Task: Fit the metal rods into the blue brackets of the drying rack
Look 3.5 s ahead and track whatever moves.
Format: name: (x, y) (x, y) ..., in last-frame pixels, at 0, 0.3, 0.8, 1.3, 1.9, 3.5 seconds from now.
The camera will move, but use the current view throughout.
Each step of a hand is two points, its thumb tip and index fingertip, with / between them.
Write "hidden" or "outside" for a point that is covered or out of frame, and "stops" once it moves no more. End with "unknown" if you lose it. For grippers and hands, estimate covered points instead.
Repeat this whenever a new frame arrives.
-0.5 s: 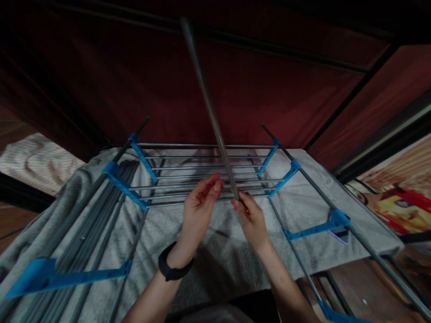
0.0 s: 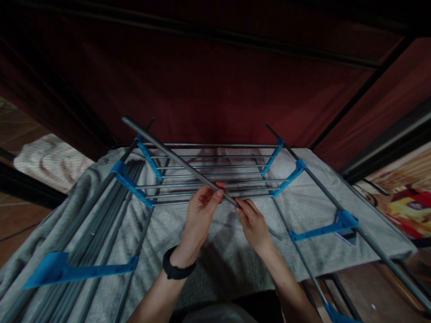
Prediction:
silver metal rod: (217, 188) (212, 191) (213, 202) (220, 210) (215, 212) (214, 219)
left hand: (226, 189)/(222, 186) (222, 193)/(217, 189) (208, 198)/(202, 197) (208, 206)/(203, 208) (196, 215)/(191, 210) (192, 221)/(189, 220)
right hand: (238, 209)/(229, 200) (243, 211)/(236, 203) (250, 214)/(244, 209) (248, 216)/(243, 212) (277, 216)/(276, 209) (272, 217)/(274, 223)

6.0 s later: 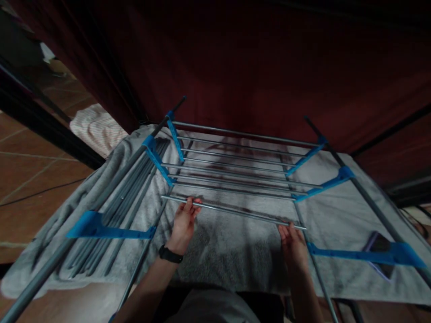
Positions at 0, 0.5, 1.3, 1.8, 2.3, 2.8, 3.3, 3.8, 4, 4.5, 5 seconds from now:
left hand: (193, 196)/(191, 201) (216, 203)/(209, 208) (217, 208)/(210, 207) (214, 209)/(208, 207) (211, 208)/(207, 211) (214, 207)/(209, 208) (213, 206)/(208, 210) (215, 206)/(210, 209) (216, 207)/(211, 208) (218, 210)/(213, 208) (215, 211)/(213, 209)
right hand: (290, 223)/(287, 226) (288, 217)/(286, 215) (285, 217)/(286, 216) (291, 217)/(287, 215) (297, 218)/(293, 215) (297, 219)/(293, 216) (294, 216)/(291, 216) (284, 216)/(286, 217) (285, 215)/(286, 217) (259, 215)/(261, 216) (264, 219)/(266, 217)

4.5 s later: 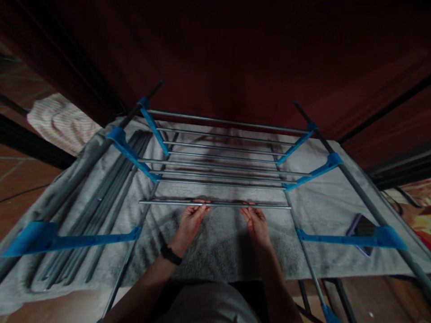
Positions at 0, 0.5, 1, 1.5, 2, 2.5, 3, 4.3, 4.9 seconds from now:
left hand: (207, 206)/(203, 204) (204, 207)/(202, 204) (184, 203)/(180, 201) (173, 198)/(170, 198) (174, 198)/(169, 198) (205, 207)/(200, 204) (220, 211)/(215, 207) stops
right hand: (250, 207)/(253, 207) (256, 211)/(257, 209) (260, 209)/(260, 209) (260, 208)/(260, 209) (261, 208)/(260, 209) (258, 207)/(258, 211) (253, 209)/(253, 208) (253, 209)/(254, 206) (260, 205)/(260, 205)

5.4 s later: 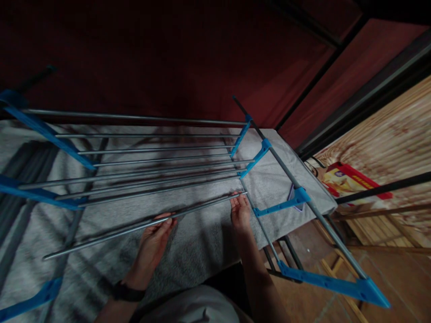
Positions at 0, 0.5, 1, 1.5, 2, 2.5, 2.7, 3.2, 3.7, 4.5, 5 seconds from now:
left hand: (173, 219)/(168, 217) (172, 220)/(168, 217) (171, 218)/(168, 218) (173, 219)/(168, 219) (164, 220)/(161, 220) (106, 219)/(106, 225) (99, 221)/(95, 226) (103, 221)/(95, 227) (94, 223)/(94, 226) (136, 215)/(135, 223) (151, 214)/(141, 226)
right hand: (241, 195)/(241, 195) (240, 195)/(241, 195) (239, 195)/(240, 196) (218, 202)/(218, 201) (217, 207)/(220, 208) (218, 207)/(220, 206) (218, 207)/(219, 206) (217, 206)/(221, 207) (217, 207)/(220, 206) (217, 205)/(221, 208) (217, 203)/(219, 205)

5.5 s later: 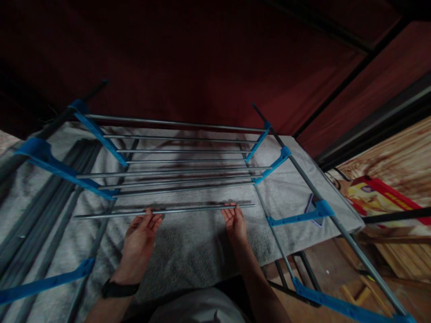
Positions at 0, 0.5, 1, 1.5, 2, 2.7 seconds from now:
left hand: (155, 208)/(146, 219) (168, 210)/(156, 221) stops
right hand: (236, 204)/(232, 206) (236, 204)/(232, 207) (235, 204)/(232, 207) (234, 205)/(233, 207) (235, 205)/(235, 209) (241, 206)/(243, 205)

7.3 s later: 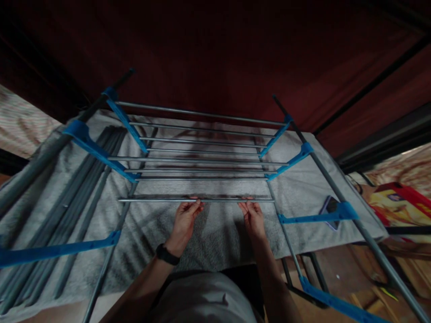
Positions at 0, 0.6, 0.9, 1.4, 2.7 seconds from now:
left hand: (202, 201)/(196, 202) (203, 203)/(197, 202) (203, 203)/(199, 205) (217, 215)/(218, 215) (203, 210)/(208, 206)
right hand: (248, 202)/(249, 200) (239, 201)/(241, 199) (239, 200)/(239, 200) (240, 201)/(241, 200) (272, 196)/(270, 198)

